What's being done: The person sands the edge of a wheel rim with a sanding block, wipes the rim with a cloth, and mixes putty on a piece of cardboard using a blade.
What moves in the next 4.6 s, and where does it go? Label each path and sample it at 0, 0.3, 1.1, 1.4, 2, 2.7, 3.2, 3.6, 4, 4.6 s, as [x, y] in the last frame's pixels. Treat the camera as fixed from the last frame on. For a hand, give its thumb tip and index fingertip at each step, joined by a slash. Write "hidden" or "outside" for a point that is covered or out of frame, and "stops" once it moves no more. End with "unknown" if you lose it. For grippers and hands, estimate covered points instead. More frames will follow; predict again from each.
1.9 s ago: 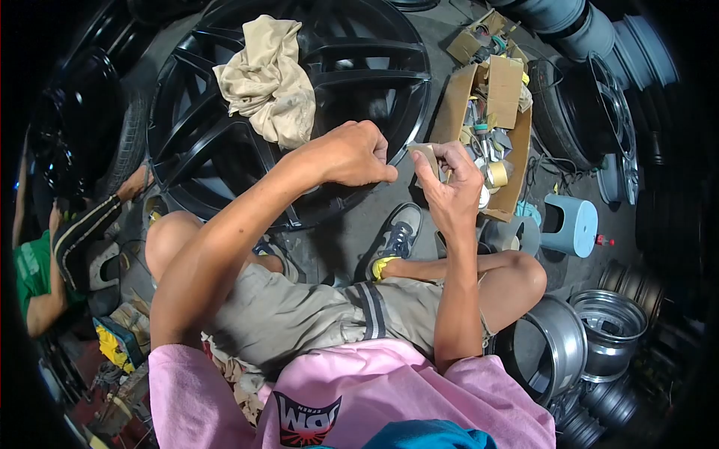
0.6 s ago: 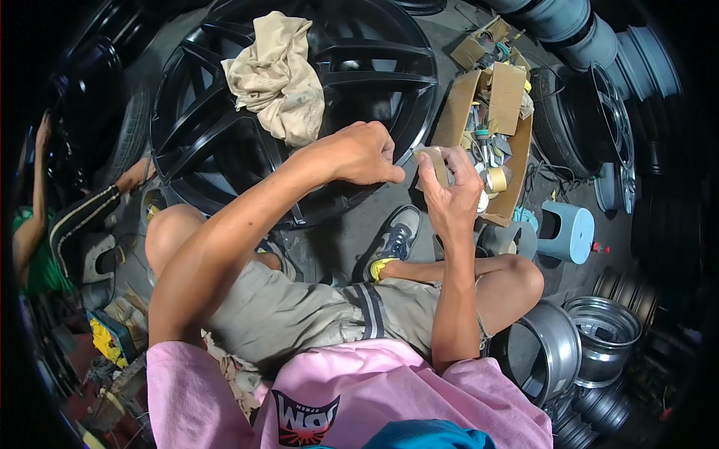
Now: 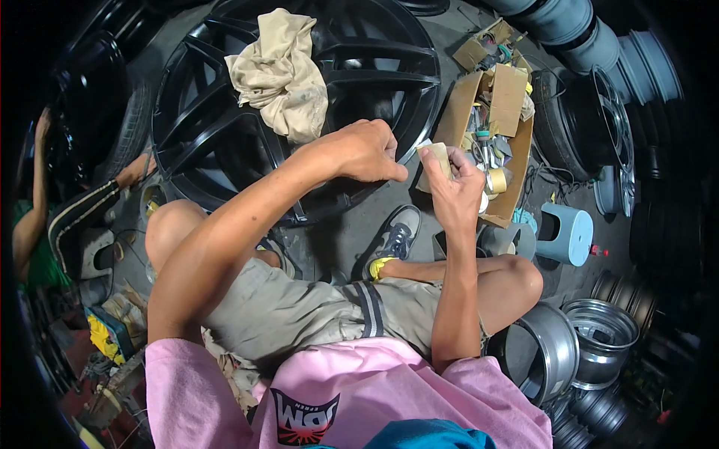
left hand: [398, 175]/[374, 169] [397, 175]/[374, 169] [397, 176]/[374, 170] [397, 175]/[374, 169] [398, 177]/[375, 169] [397, 176]/[373, 169] [400, 178]/[375, 168] [400, 179]/[375, 169] [395, 175]/[373, 169] [375, 169]/[357, 168]

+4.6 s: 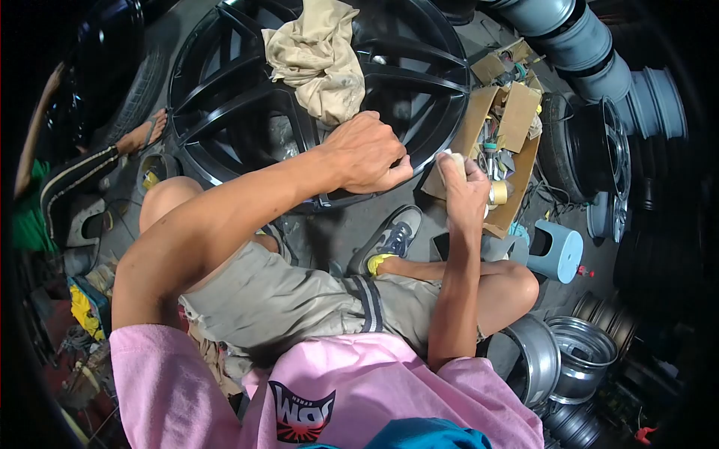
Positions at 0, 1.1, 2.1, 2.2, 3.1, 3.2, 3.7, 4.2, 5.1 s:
black spoked wheel rim: [319, 81] [318, 82] [320, 79] [321, 78] [354, 78] [352, 78] [347, 76] [352, 77] [387, 82]
small beige sanding block: [454, 165] [454, 164] [454, 163] [446, 169] [450, 166] [450, 169] [446, 170] [454, 162] [473, 187]
left hand: [402, 165]/[382, 161] [407, 164]/[385, 162] [401, 166]/[384, 162] [401, 165]/[384, 162] [404, 161]/[390, 157] [403, 164]/[389, 159] [403, 164]/[387, 160] [403, 165]/[387, 161] [459, 153]/[429, 146]
right hand: [443, 152]/[440, 164] [443, 152]/[440, 160] [441, 151]/[441, 164] [433, 156]/[434, 171] [443, 155]/[439, 169] [440, 158]/[437, 171] [440, 157]/[437, 172] [444, 151]/[439, 167] [469, 176]/[463, 179]

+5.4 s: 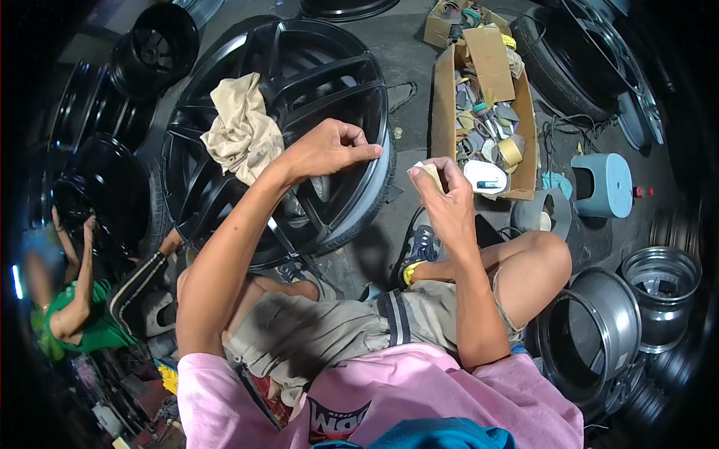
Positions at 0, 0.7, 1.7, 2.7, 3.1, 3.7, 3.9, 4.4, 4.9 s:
small beige sanding block: [430, 175] [410, 177] [413, 179] [412, 179] [416, 186] hidden hidden hidden hidden
crumpled beige cloth: [243, 128] [243, 128] [243, 128] [243, 128] [243, 128] [261, 139] [333, 159] [348, 132] [199, 226]
left hand: [383, 152]/[357, 163] [371, 164]/[357, 169] [370, 167]/[357, 171] [362, 176]/[343, 177] [379, 167]/[366, 163] [276, 155]/[267, 146] [370, 191]/[359, 165] [387, 172]/[378, 149] [232, 222]/[220, 211]
right hand: [415, 170]/[420, 173] [395, 169]/[401, 173] [399, 171]/[406, 175] [396, 172]/[410, 167] [401, 188]/[411, 184] [379, 205]/[391, 194] [389, 192]/[397, 186] [405, 175]/[408, 177] [309, 241]/[320, 199]

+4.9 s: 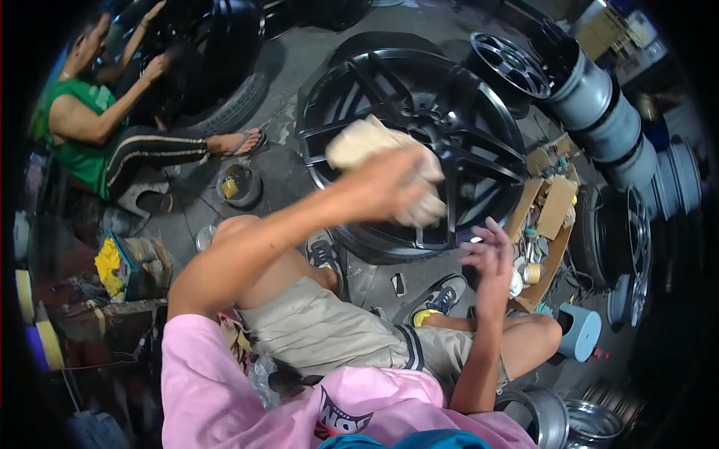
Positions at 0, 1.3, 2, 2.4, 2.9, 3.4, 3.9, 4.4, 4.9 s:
crumpled beige cloth: [384, 163] [506, 108] [437, 124] [420, 126] stops
narrow putty blade: hidden [205, 250] [205, 250] [205, 250] [205, 250] [205, 249] [274, 221] [312, 232] [300, 242]
left hand: [424, 187]/[417, 171] [358, 294]/[364, 279] [250, 142]/[247, 132] [245, 272]/[242, 277] [240, 292]/[240, 290] [198, 253]/[197, 262] [269, 243]/[278, 245] [272, 287]/[268, 290] [252, 254]/[243, 254]
right hand: [488, 245]/[484, 224] [495, 84]/[501, 97] [399, 127]/[411, 130] [381, 130]/[387, 105] [380, 145]/[385, 133] [286, 198]/[272, 189] [271, 233]/[277, 236] [310, 235]/[316, 241] [297, 244]/[309, 247]

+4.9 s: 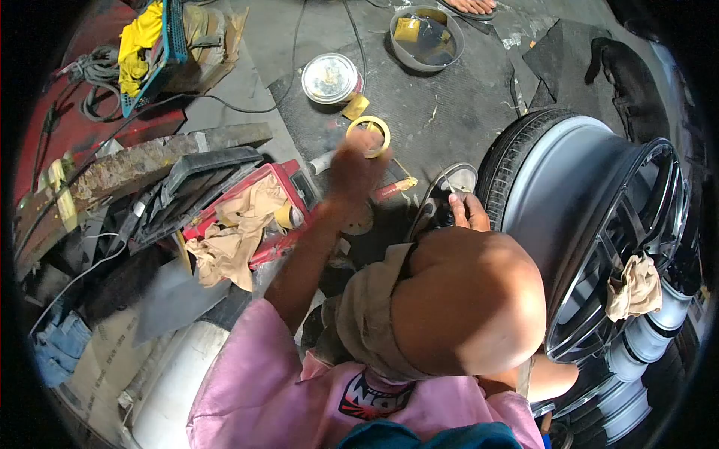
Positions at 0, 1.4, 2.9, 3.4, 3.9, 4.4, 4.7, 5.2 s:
narrow putty blade: [457, 194] [471, 160] hidden [454, 121] [440, 126] [481, 148] [510, 166] [519, 168]
small putty can: [334, 83] [444, 127] [437, 123] stops
round metal can lid: [329, 77] [445, 123] [432, 98] [431, 98] [431, 98] [437, 107] [440, 121] [440, 121]
left hand: [390, 155]/[376, 143] [439, 152]/[460, 101] [437, 108]/[444, 83] [434, 108]/[442, 83] [434, 106]/[442, 82] [444, 126]/[446, 86] [375, 76]/[364, 69] [326, 145]/[323, 141]
right hand: [454, 197]/[457, 203] [474, 176]/[472, 178] [436, 119]/[442, 122] [454, 120]/[459, 124] [442, 122]/[446, 128] [504, 161]/[495, 161] [529, 190]/[521, 188] [526, 196]/[520, 186]

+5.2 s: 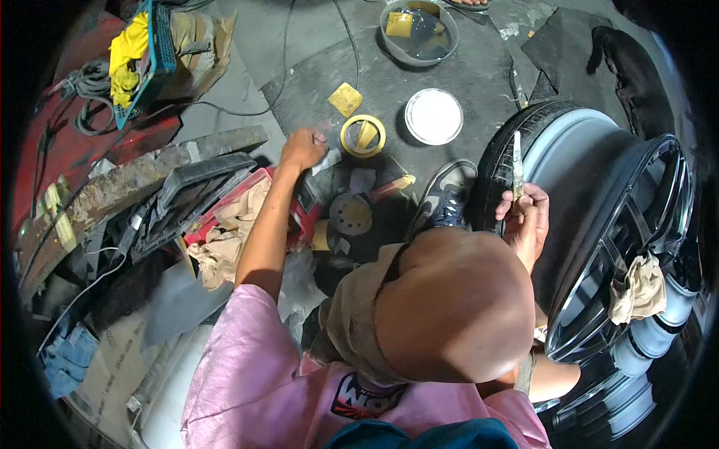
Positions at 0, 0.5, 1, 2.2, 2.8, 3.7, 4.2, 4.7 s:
narrow putty blade: [518, 166] [535, 172] [528, 196] [533, 128] [498, 144] [492, 159] [510, 180] [507, 159]
yellowish cardboard piece: hidden hidden [339, 139] [470, 115] [460, 99] [452, 108] [461, 220] [458, 236]
left hand: [322, 145]/[318, 141] [338, 137]/[317, 126] [321, 149]/[319, 144] [458, 115]/[468, 115] [450, 104]/[452, 97] [391, 101]/[430, 102] [434, 187]/[471, 209] [455, 206]/[462, 214]
right hand: [525, 196]/[520, 185] [523, 196]/[524, 176] [520, 203]/[519, 193] [507, 133]/[508, 123] [502, 164]/[511, 136] [499, 177]/[502, 168] [503, 172]/[503, 169] [510, 167]/[504, 161]

